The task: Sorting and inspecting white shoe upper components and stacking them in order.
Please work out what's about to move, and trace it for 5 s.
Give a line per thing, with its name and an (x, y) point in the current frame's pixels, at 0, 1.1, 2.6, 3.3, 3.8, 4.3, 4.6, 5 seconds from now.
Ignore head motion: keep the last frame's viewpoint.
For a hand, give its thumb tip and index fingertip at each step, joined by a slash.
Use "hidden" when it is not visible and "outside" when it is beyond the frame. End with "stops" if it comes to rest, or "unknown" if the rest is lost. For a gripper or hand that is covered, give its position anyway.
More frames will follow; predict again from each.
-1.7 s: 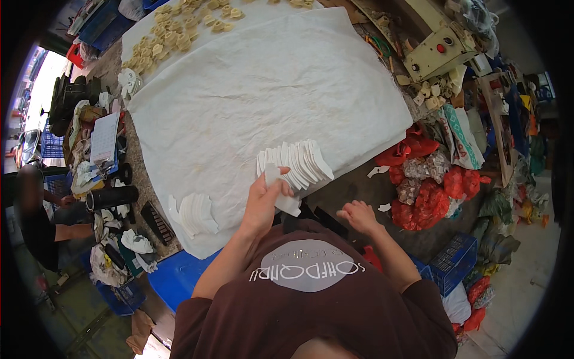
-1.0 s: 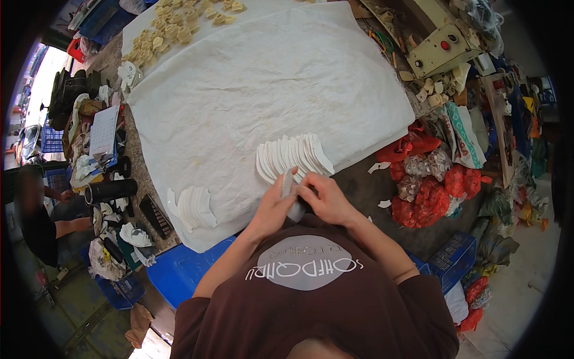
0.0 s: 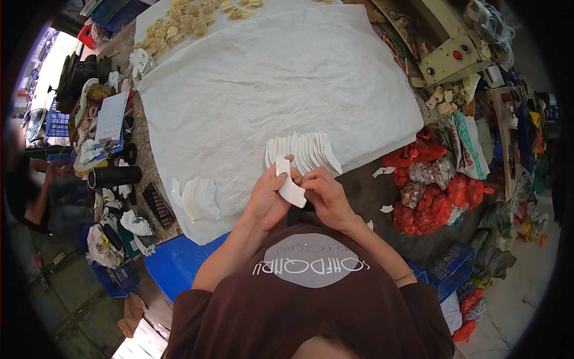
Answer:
white curved shoe piece: (289, 185) (285, 175) (293, 179) (290, 172) (289, 175) (284, 181) (292, 190) (287, 188)
left hand: (285, 173)/(290, 156) (286, 179)/(284, 155) (287, 185)/(286, 157) (287, 178)/(295, 168) (286, 180)/(292, 172) (273, 164)/(275, 175) (281, 168)/(282, 182) (276, 166)/(280, 181)
right hand: (307, 193)/(300, 181) (293, 172)/(293, 171) (294, 174)/(297, 179) (293, 177)/(292, 177) (293, 180)/(295, 179) (293, 186)/(294, 182) (292, 175)/(293, 167) (292, 186)/(291, 184)

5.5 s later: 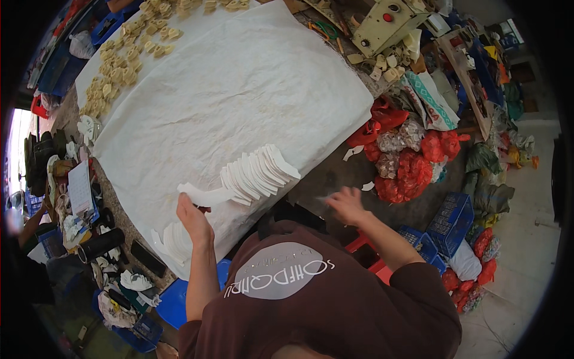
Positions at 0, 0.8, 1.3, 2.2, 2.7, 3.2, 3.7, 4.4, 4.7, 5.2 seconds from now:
large stack of white curved shoe pieces: (259, 174) (256, 173) (262, 172) (250, 172) (160, 216) (138, 247) stops
left hand: (185, 193)/(198, 197) (234, 189)/(218, 187) (241, 180)/(232, 184) (250, 177)/(223, 180) (167, 222)/(150, 232) (148, 252)/(144, 266) (153, 257)/(149, 270) (197, 192)/(178, 181) (224, 174)/(207, 157) (227, 170)/(208, 155)
right hand: (337, 213)/(328, 203) (285, 160)/(285, 155) (284, 160)/(285, 149) (266, 158)/(256, 151) (165, 194)/(158, 189) (133, 233)/(132, 232) (135, 229)/(129, 221) (280, 38)/(283, 31) (269, 19)/(268, 12) (247, 8)/(246, 8)

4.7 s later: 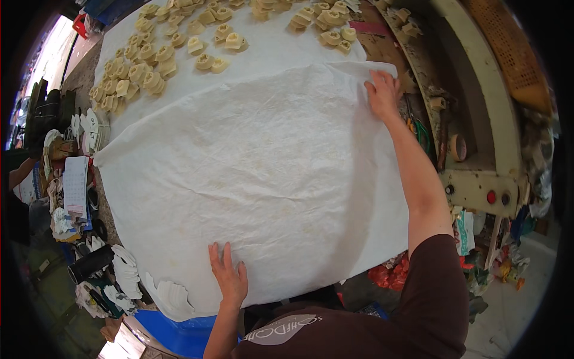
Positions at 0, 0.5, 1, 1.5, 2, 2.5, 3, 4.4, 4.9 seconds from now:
white curved shoe piece: hidden hidden hidden hidden hidden hidden hidden (175, 296) (188, 325)
left hand: (239, 266)/(227, 245) (243, 260)/(228, 240) (247, 258)/(231, 240) (245, 252)/(232, 232) (251, 302)/(247, 282) (224, 305)/(230, 297) (186, 309)/(170, 303) (175, 311)/(159, 306) (178, 324)/(184, 316)
right hand: (367, 85)/(371, 72) (347, 52)/(346, 50) (348, 63)/(345, 53) (360, 146)/(360, 127) (361, 266)/(362, 252) (349, 272)/(343, 260) (218, 292)/(214, 283) (185, 298)/(182, 284) (196, 328)/(193, 321)

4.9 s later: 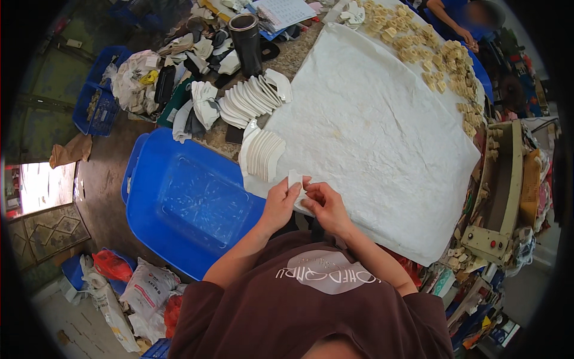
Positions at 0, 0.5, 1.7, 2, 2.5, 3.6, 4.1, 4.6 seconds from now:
white curved shoe piece: (296, 190) (319, 183) (334, 172) (317, 169) (334, 188) (341, 192) (340, 191) (351, 192)
left hand: (294, 180)/(304, 179) (317, 194)/(322, 172) (315, 163)/(314, 142) (320, 175)/(325, 156) (324, 192)/(338, 164) (327, 196)/(344, 168) (334, 199)/(344, 172) (347, 194)/(357, 186)
right hand: (304, 200)/(307, 191) (318, 188)/(322, 189) (355, 188)/(353, 187) (336, 187)/(336, 184) (341, 188)/(339, 190) (342, 191)/(340, 197) (344, 189)/(341, 194) (351, 197)/(349, 196)

